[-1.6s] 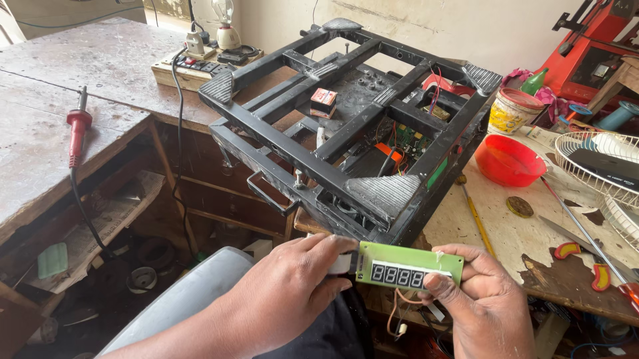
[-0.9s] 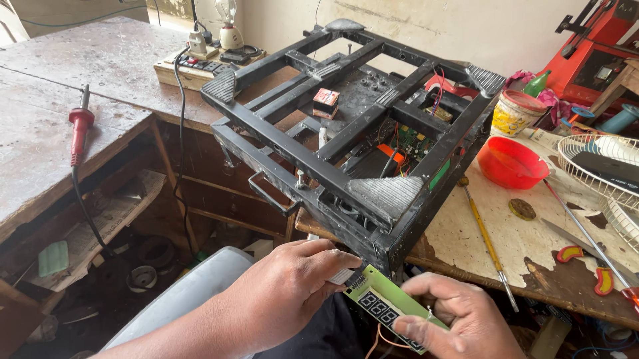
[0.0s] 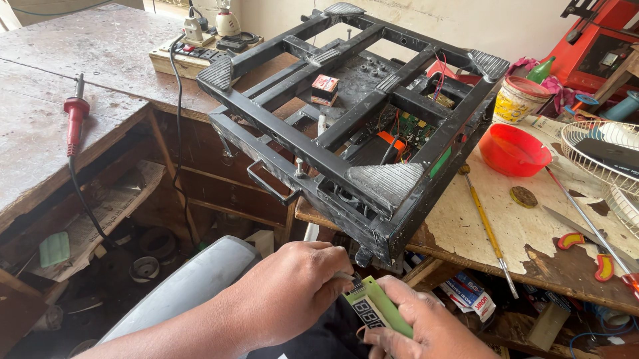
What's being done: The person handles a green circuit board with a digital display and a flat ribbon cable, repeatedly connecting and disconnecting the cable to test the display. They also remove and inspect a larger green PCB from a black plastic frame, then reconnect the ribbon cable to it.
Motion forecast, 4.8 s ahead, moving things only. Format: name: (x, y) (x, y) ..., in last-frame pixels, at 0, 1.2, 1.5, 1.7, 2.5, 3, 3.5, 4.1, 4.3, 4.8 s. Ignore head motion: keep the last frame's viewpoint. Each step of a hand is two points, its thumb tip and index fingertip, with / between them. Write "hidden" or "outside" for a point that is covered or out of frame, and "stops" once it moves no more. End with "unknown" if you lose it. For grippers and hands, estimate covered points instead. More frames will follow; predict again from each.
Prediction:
green circuit board with digital display: (377, 311) (363, 324) (363, 327) (362, 326) (363, 313) (366, 316) (373, 327) (381, 323) (382, 323) (385, 333)
flat grey ribbon cable: (343, 276) (351, 300) (352, 301) (352, 299) (347, 279) hidden hidden hidden hidden hidden
left hand: (349, 290)/(339, 283) (323, 301)/(337, 299) (321, 306)/(336, 303) (328, 303)/(337, 301) (340, 285)/(333, 277) (348, 307)/(343, 286) (349, 325)/(330, 308) (362, 321)/(336, 304) (360, 319)/(340, 304) (361, 333)/(339, 318)
right hand: (366, 328)/(356, 285) (352, 340)/(354, 309) (355, 341)/(351, 298) (358, 341)/(349, 310) (354, 321)/(346, 291) (354, 324)/(351, 298) (369, 347)/(362, 318) (384, 345)/(387, 310) (387, 334)/(385, 309) (392, 355)/(392, 321)

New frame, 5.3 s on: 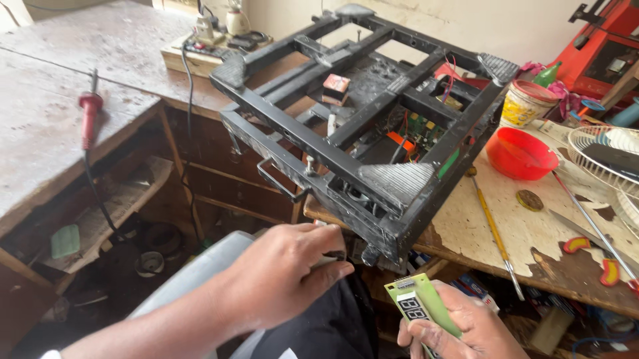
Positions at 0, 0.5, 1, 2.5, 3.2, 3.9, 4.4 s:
green circuit board with digital display: (424, 314) (377, 320) (370, 328) (375, 324) (375, 335) (389, 336) (391, 339)
flat grey ribbon cable: (332, 255) (295, 219) (318, 230) (332, 314) (347, 301) (337, 293) (341, 300)
left hand: (347, 271)/(338, 253) (351, 277)/(354, 267) (350, 288)/(352, 281) (344, 293)/(347, 287) (347, 309)/(341, 296) (341, 308)/(355, 282) (339, 310)/(359, 289)
right hand: (417, 325)/(407, 298) (387, 322)/(367, 297) (383, 329)/(360, 320) (386, 332)/(363, 324) (386, 338)/(363, 324) (396, 350)/(380, 306) (397, 350)/(378, 311)

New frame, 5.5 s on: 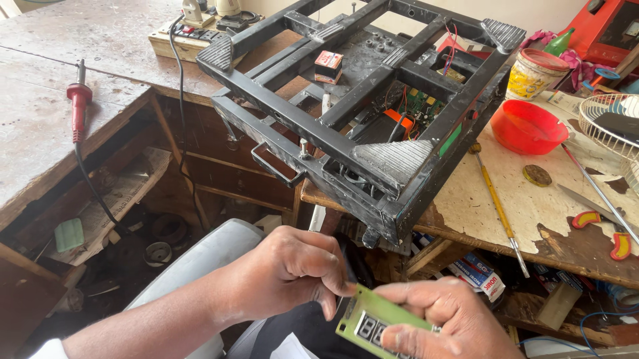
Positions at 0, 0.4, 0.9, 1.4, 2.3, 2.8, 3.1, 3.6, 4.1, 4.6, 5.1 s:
green circuit board with digital display: (387, 325) (381, 333) (385, 333) (416, 272) (413, 265) (410, 264) (396, 198) (394, 90) (384, 97) (382, 102) (383, 104)
flat grey ribbon cable: (338, 304) (337, 312) (339, 315) (354, 291) (354, 297) (355, 296) (344, 232) (350, 132) (315, 221) (316, 221) (307, 245)
left hand: (341, 299)/(341, 296) (337, 310)/(331, 299) (331, 305)/(324, 300) (352, 296)/(354, 259) (344, 304)/(368, 257) (335, 298)/(361, 262) (318, 238)/(350, 200) (351, 139)/(361, 97) (343, 148)/(343, 101) (358, 162)/(354, 135) (348, 157)/(357, 97)
right hand: (389, 336)/(367, 306) (379, 345)/(358, 318) (386, 344)/(377, 312) (450, 283)/(451, 238) (416, 278)/(418, 234) (411, 268)/(406, 235) (395, 205)/(389, 194) (397, 85)/(395, 72) (384, 96)/(382, 79) (379, 102)/(377, 83) (378, 105)/(377, 87)

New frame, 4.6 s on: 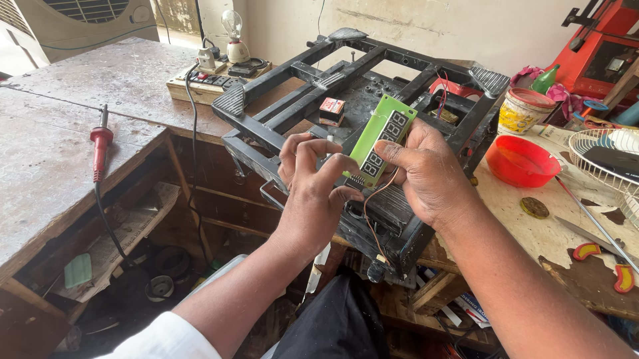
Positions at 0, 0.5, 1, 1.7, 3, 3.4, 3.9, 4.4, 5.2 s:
green circuit board with digital display: (381, 142) (382, 143) (381, 141) (387, 138) (401, 186) (406, 187) (424, 210) (420, 213) (403, 195)
flat grey ribbon cable: (321, 255) (313, 280) (313, 285) (331, 179) (276, 200) (294, 227) (315, 260) (305, 264) (309, 264)
left hand: (361, 197)/(356, 172) (351, 192)/(358, 137) (347, 190)/(358, 143) (350, 182)/(344, 153) (362, 171)/(363, 160) (363, 170)/(367, 158) (379, 187)/(380, 170) (370, 189)/(375, 183) (372, 182)/(371, 182)
right hand: (379, 141)/(376, 124) (378, 145)/(377, 127) (377, 143)/(376, 125) (381, 147)/(385, 127) (397, 215)/(407, 175) (397, 209)/(400, 169) (436, 207)/(413, 201) (428, 205)/(406, 199) (380, 216)/(393, 147)

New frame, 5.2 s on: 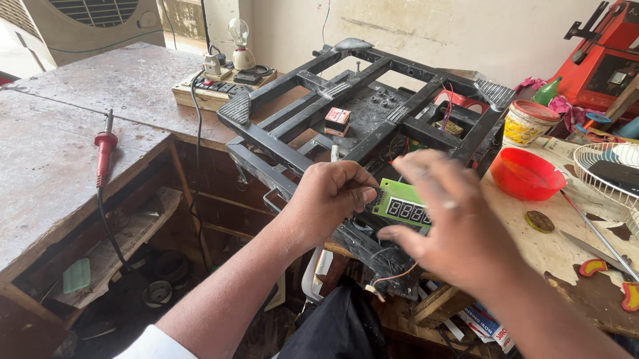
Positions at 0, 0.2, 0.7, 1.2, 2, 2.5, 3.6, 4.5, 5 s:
green circuit board with digital display: (407, 206) (400, 206) (396, 208) (389, 209) (387, 207) (387, 207) (385, 208) (381, 210) (379, 209)
flat grey ribbon cable: (310, 274) (311, 283) (331, 286) (333, 281) (324, 284) (297, 268) (334, 198) (338, 200) (342, 201)
left hand: (376, 193)/(375, 192) (376, 189)/(373, 195) (369, 191)/(364, 208) (362, 192)/(361, 209) (358, 190)/(360, 201) (338, 182)/(332, 185) (346, 205)/(352, 191) (347, 212)/(353, 190) (352, 213)/(355, 193)
right hand: (384, 228)/(398, 158) (385, 228)/(388, 175) (380, 232)/(377, 184) (379, 228)/(373, 189) (376, 228)/(373, 190) (374, 227)/(373, 186) (368, 229)/(368, 185) stops

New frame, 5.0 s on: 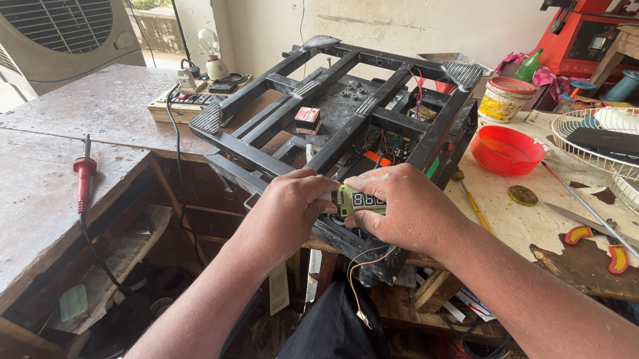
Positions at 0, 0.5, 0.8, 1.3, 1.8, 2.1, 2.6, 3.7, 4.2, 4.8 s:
flat grey ribbon cable: (324, 197) (320, 201) (316, 194) (314, 195) (312, 204) (315, 205) (315, 208) (316, 207) (318, 223) (315, 222)
left hand: (335, 209)/(337, 188) (331, 212)/(337, 192) (327, 205)/(329, 186) (321, 203)/(330, 184) (312, 197)/(326, 180) (329, 198)/(339, 182) (328, 198)/(343, 185) (327, 195)/(332, 187) stops

